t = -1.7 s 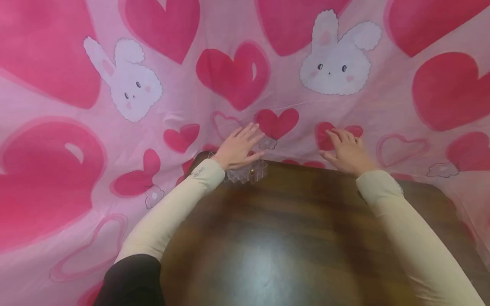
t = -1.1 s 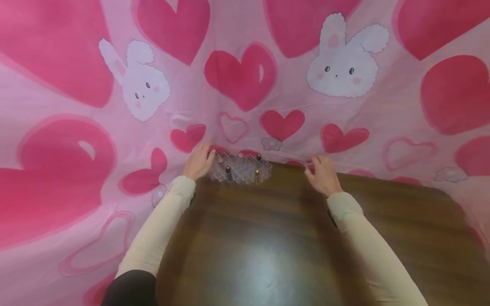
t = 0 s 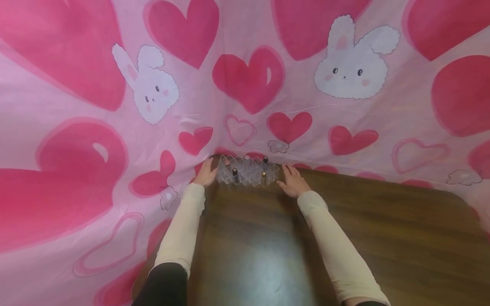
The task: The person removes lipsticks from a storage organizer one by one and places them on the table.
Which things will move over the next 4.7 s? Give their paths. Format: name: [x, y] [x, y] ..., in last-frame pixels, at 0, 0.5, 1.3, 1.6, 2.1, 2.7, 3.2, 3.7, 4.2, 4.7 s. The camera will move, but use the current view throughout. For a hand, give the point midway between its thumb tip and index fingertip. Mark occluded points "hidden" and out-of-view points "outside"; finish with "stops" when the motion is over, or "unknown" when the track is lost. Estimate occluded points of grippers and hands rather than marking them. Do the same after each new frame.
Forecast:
left hand: [212, 163] [216, 166] [220, 167] [220, 167] [220, 167] [220, 167] [220, 167] [221, 169] stops
right hand: [282, 173] [278, 175] [277, 175] [275, 177] [272, 181] [272, 182] [271, 181] [272, 182] [273, 185] [274, 186]

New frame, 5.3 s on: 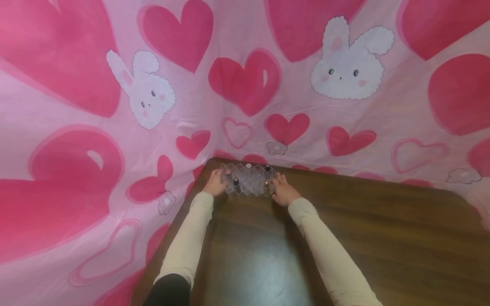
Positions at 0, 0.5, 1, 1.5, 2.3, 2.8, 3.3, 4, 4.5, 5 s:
clear plastic lipstick organizer: [248, 179] [249, 181] [250, 182] [250, 184] [252, 187] [253, 188] stops
black lipstick tube: [267, 168] [268, 170] [269, 172] [270, 173] [273, 176] [273, 177] stops
left hand: [223, 176] [224, 178] [226, 181] [227, 182] [228, 185] [230, 184] [228, 182] [229, 183] stops

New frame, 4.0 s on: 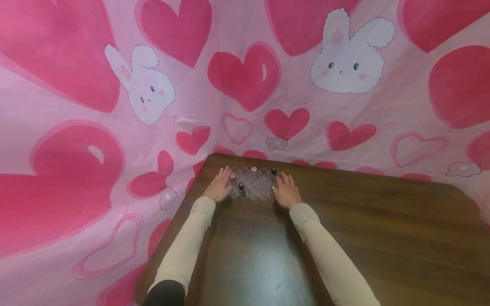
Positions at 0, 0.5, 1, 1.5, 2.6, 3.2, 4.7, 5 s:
clear plastic lipstick organizer: [253, 184] [254, 185] [255, 186] [257, 187] [259, 189] [261, 191] [264, 192] [265, 193]
black lipstick tube: [273, 172] [275, 173] [276, 174] [277, 175] [280, 177] [282, 178] [286, 180] [287, 181]
left hand: [229, 179] [231, 180] [231, 181] [233, 182] [235, 185] [237, 186] [241, 187] [242, 187]
right hand: [276, 183] [277, 185] [278, 186] [279, 186] [283, 190] [285, 191] [289, 194] [290, 194]

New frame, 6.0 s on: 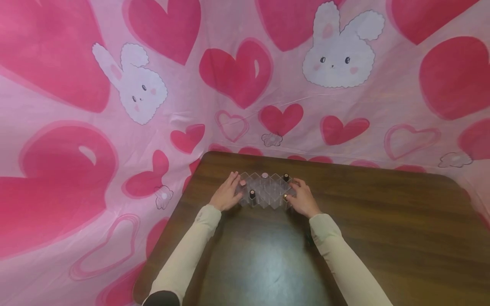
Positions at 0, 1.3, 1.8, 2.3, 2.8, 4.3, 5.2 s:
clear plastic lipstick organizer: [265, 190] [271, 193] [274, 193] [277, 195] [279, 196] [286, 199] [292, 201]
black lipstick tube: [286, 178] [292, 181] [295, 181] [299, 182] [301, 183] [308, 186] [314, 188]
left hand: [241, 186] [246, 187] [249, 188] [253, 189] unknown
right hand: [289, 191] [296, 194] [300, 195] [304, 196] [306, 197] [314, 200] [320, 203]

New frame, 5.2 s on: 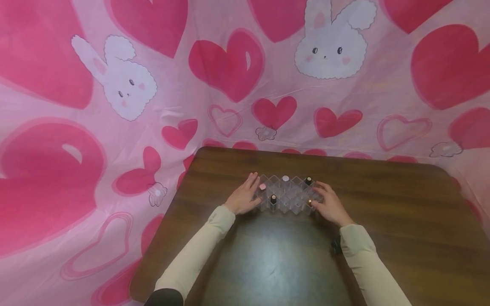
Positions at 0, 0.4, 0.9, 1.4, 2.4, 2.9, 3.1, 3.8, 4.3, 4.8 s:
right hand: [314, 196] [317, 197] [318, 198] [318, 198] [326, 199] [320, 186] [318, 182] [314, 182] stops

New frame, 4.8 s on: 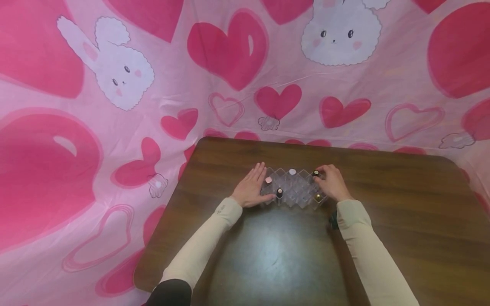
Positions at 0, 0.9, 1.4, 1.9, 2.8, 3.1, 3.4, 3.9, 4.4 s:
black lipstick tube: [315, 174] [316, 174] [316, 172] [318, 171] [319, 169] [320, 168] [322, 167] [325, 167] [326, 169]
right hand: [318, 175] [318, 175] [319, 173] [320, 171] [322, 167] [323, 165] [325, 164] [327, 164] [329, 166]

